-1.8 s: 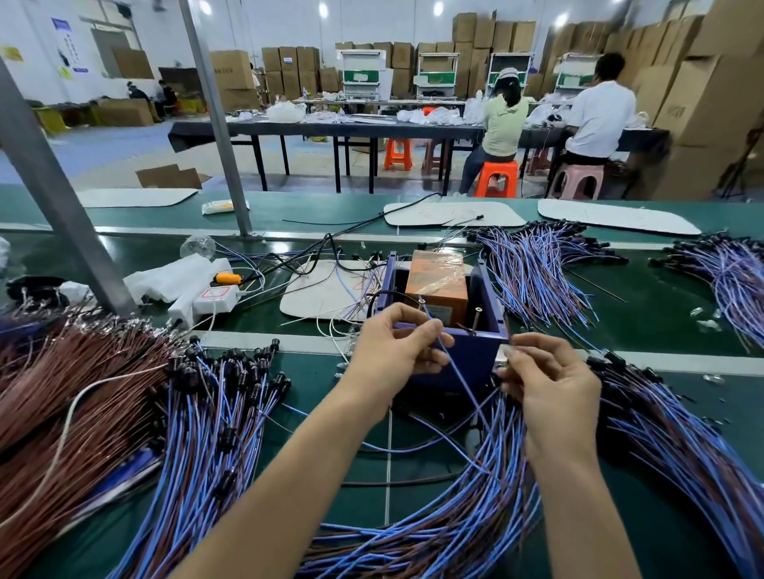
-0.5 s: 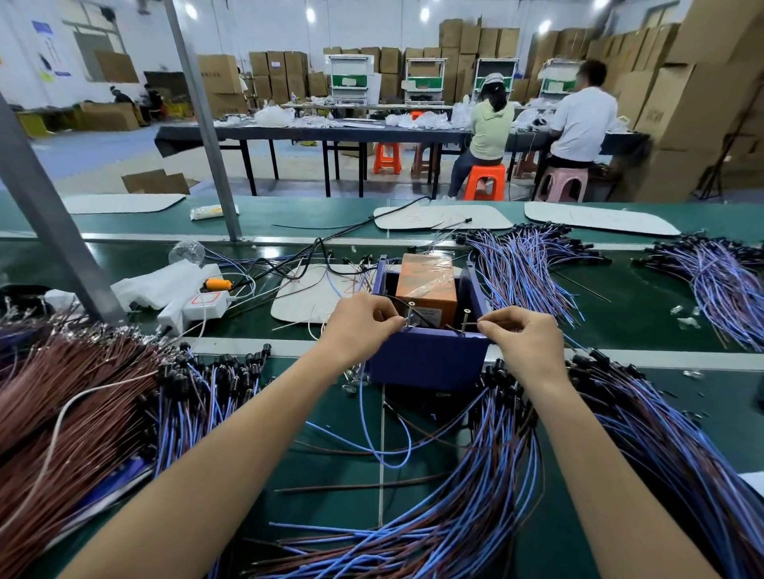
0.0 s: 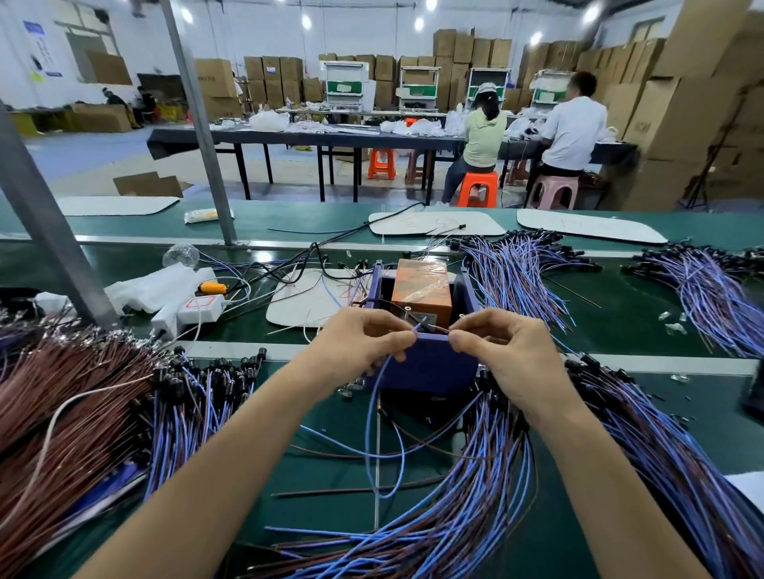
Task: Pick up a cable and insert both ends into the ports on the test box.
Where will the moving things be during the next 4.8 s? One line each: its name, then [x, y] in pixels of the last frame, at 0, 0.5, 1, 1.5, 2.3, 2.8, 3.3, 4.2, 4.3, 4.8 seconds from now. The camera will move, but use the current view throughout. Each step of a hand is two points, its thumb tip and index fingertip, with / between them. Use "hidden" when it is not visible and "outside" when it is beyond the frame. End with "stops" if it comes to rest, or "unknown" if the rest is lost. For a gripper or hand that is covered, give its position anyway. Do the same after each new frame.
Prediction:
blue and brown cable with black socket: [370, 451] [394, 459] [374, 329] [398, 452] hidden hidden hidden hidden hidden hidden
blue and brown cable with black socket: hidden hidden hidden hidden hidden [232, 484] [494, 404] [453, 439] [441, 433] [452, 457]
left hand: [415, 333]/[416, 335] [409, 339]/[422, 340] [228, 291]/[235, 291] [319, 445]/[327, 419] [325, 463]/[330, 443] [252, 428]/[260, 405] [424, 498]/[428, 493] [448, 297]/[469, 291] [441, 311]/[459, 311] [402, 336]/[410, 368]
right hand: [446, 336]/[449, 334] [393, 373]/[395, 361] [466, 381]/[473, 402] [500, 396]/[491, 382] [426, 457]/[428, 472] [389, 457]/[377, 501] [538, 267]/[487, 270] [438, 333]/[428, 346] [448, 336]/[444, 312] [471, 333]/[462, 339]

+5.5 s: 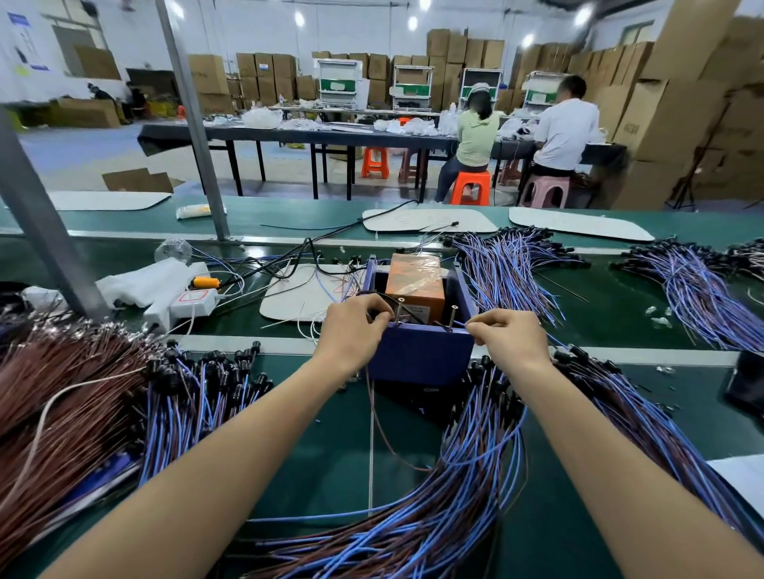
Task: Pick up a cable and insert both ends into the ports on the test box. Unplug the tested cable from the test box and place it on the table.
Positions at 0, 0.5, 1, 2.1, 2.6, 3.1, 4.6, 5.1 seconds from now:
blue and brown cable with black socket: [430, 467] [430, 469] [430, 468] [415, 449] [298, 341] [382, 452] hidden hidden
blue and brown cable with black socket: hidden hidden hidden hidden hidden hidden [354, 449] [340, 436]
left hand: [384, 308]/[392, 314] [376, 309]/[387, 316] [374, 310]/[380, 316] [378, 341]/[384, 332] [171, 272]/[173, 263] [179, 426]/[189, 411] [333, 484]/[358, 487] [404, 482]/[416, 508]
right hand: [467, 324]/[463, 325] [468, 328]/[465, 330] [468, 322]/[466, 325] [373, 323]/[364, 331] [390, 415]/[389, 425] [507, 398]/[471, 379] [391, 348]/[353, 379] [400, 348]/[367, 369]

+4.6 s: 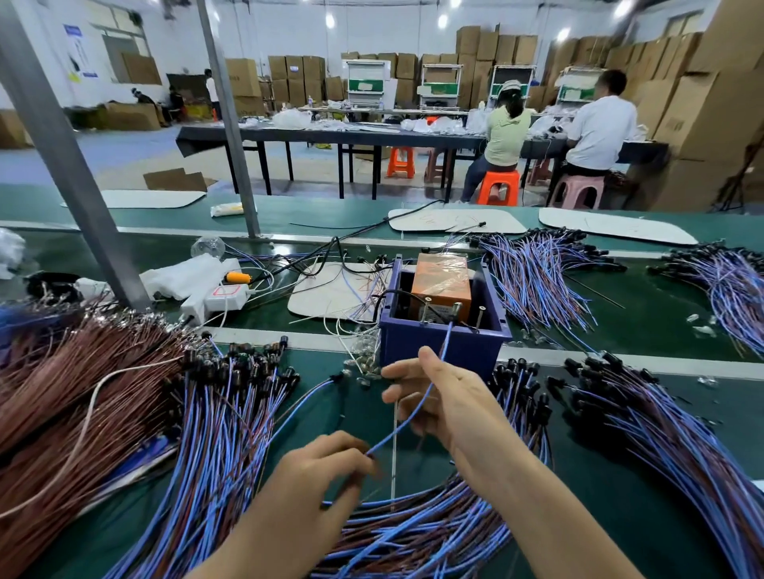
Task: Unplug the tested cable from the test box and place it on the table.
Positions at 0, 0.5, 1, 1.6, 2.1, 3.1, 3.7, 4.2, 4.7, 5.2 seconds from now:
blue and brown cable with black socket: [380, 444] [366, 431] [408, 411] [480, 398] [431, 381] [437, 446] [444, 436] [446, 440] [448, 441] [451, 436]
left hand: [357, 478]/[382, 482] [431, 479]/[441, 506] [373, 341]/[411, 342] [382, 356]/[418, 345] [316, 313]/[358, 308] [417, 354]/[422, 363] [417, 323]/[424, 343] [417, 327]/[425, 345] [422, 328]/[430, 344] [419, 322]/[430, 338]
right hand: [418, 346]/[379, 376] [428, 347]/[394, 366] [433, 368]/[384, 397] [499, 375]/[446, 394] [519, 391]/[487, 403] [474, 344]/[468, 347] [474, 341]/[469, 342] [474, 344]/[469, 346] [471, 347]/[465, 348] [482, 348]/[476, 351]

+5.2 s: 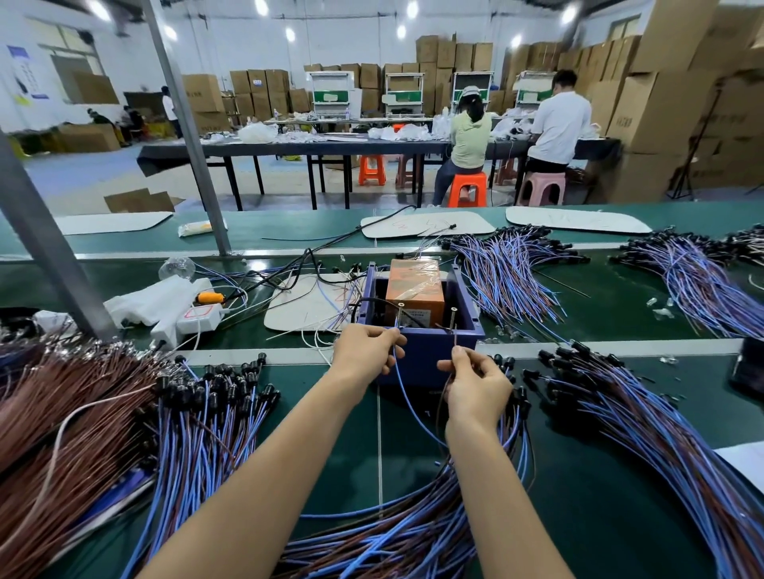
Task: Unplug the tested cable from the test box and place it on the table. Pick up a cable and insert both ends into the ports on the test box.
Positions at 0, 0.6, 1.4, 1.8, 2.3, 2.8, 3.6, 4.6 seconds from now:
blue and brown cable with black socket: [433, 437] [435, 431] [436, 438] [435, 443] [411, 397] [411, 497] hidden hidden
blue and brown cable with black socket: [264, 440] [264, 440] [264, 440] [264, 440] [264, 440] [264, 440] [330, 429] [413, 436]
left hand: [394, 328]/[406, 343] [398, 323]/[408, 337] [400, 329]/[411, 344] [405, 334]/[416, 345] [378, 321]/[391, 329] [338, 577]/[351, 554] [325, 436]/[326, 446] [306, 446]/[326, 449]
right hand: [457, 347]/[451, 351] [453, 344]/[446, 349] [449, 346]/[444, 348] [447, 345]/[443, 350] [412, 424]/[407, 426] [474, 429]/[443, 404] [369, 432]/[323, 403] [485, 398]/[465, 394]

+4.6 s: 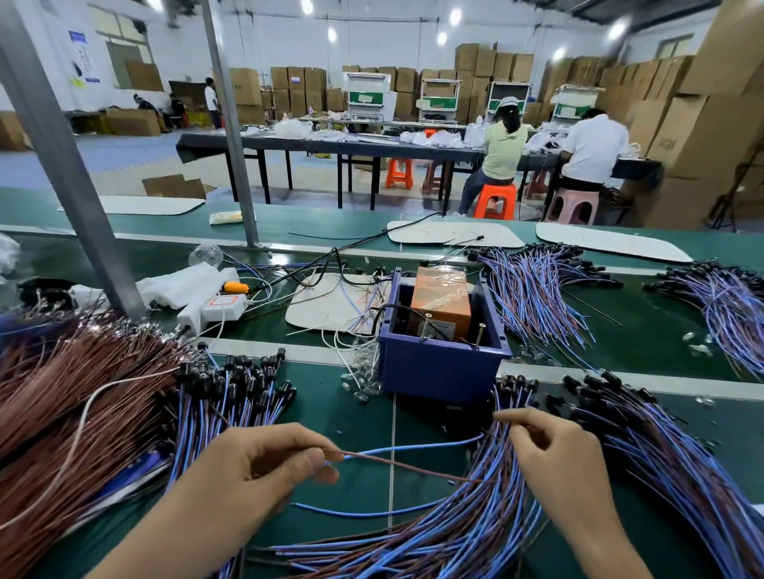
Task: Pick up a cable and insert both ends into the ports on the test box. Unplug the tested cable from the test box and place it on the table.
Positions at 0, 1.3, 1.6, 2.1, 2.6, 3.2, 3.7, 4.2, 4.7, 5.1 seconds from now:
blue and brown cable with black socket: [436, 456] [461, 457] [424, 473] [418, 468] [413, 470] [438, 472] [423, 399] [412, 479] hidden hidden
blue and brown cable with black socket: hidden hidden hidden hidden hidden hidden hidden hidden [272, 477] [418, 423]
left hand: [327, 454]/[347, 460] [421, 373]/[433, 374] [417, 342]/[429, 356] [420, 336]/[427, 352] [424, 336]/[432, 352] [437, 365]/[447, 366] [331, 304]/[342, 303] [255, 517]/[284, 441] [285, 463]/[321, 408] [479, 497]/[509, 503]
right hand: [509, 422]/[488, 416] [469, 392]/[464, 394] [506, 361]/[501, 355] [495, 339]/[488, 335] [494, 341]/[487, 337] [462, 367]/[467, 359] [414, 447]/[412, 482] [529, 409]/[502, 387] [468, 415]/[457, 439] [387, 354]/[350, 374]

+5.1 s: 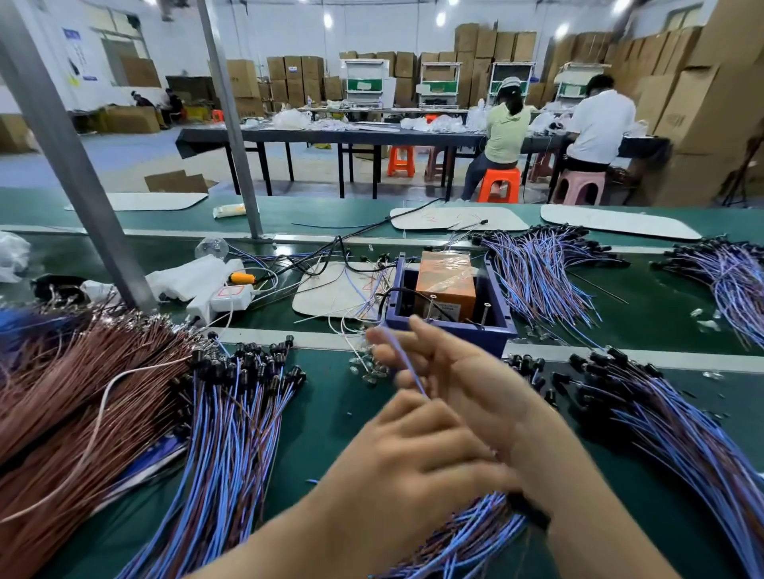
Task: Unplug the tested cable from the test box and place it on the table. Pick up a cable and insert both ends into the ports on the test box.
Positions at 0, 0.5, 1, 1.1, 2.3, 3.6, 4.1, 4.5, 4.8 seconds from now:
blue and brown cable with black socket: [425, 396] [491, 414] [480, 444] [480, 444] [461, 437] [479, 425] [423, 231] [434, 475] hidden
left hand: [486, 464]/[515, 469] [414, 436]/[453, 417] [465, 321]/[463, 312] [470, 322]/[472, 320] [417, 314]/[420, 325] [465, 301]/[473, 297] unknown
right hand: [393, 332]/[357, 353] [582, 256]/[492, 297] [465, 328]/[451, 361] [461, 336]/[445, 363] [508, 327]/[504, 323] [468, 304]/[473, 304] [516, 352]/[506, 340] [515, 391]/[491, 379] [387, 477]/[387, 471]

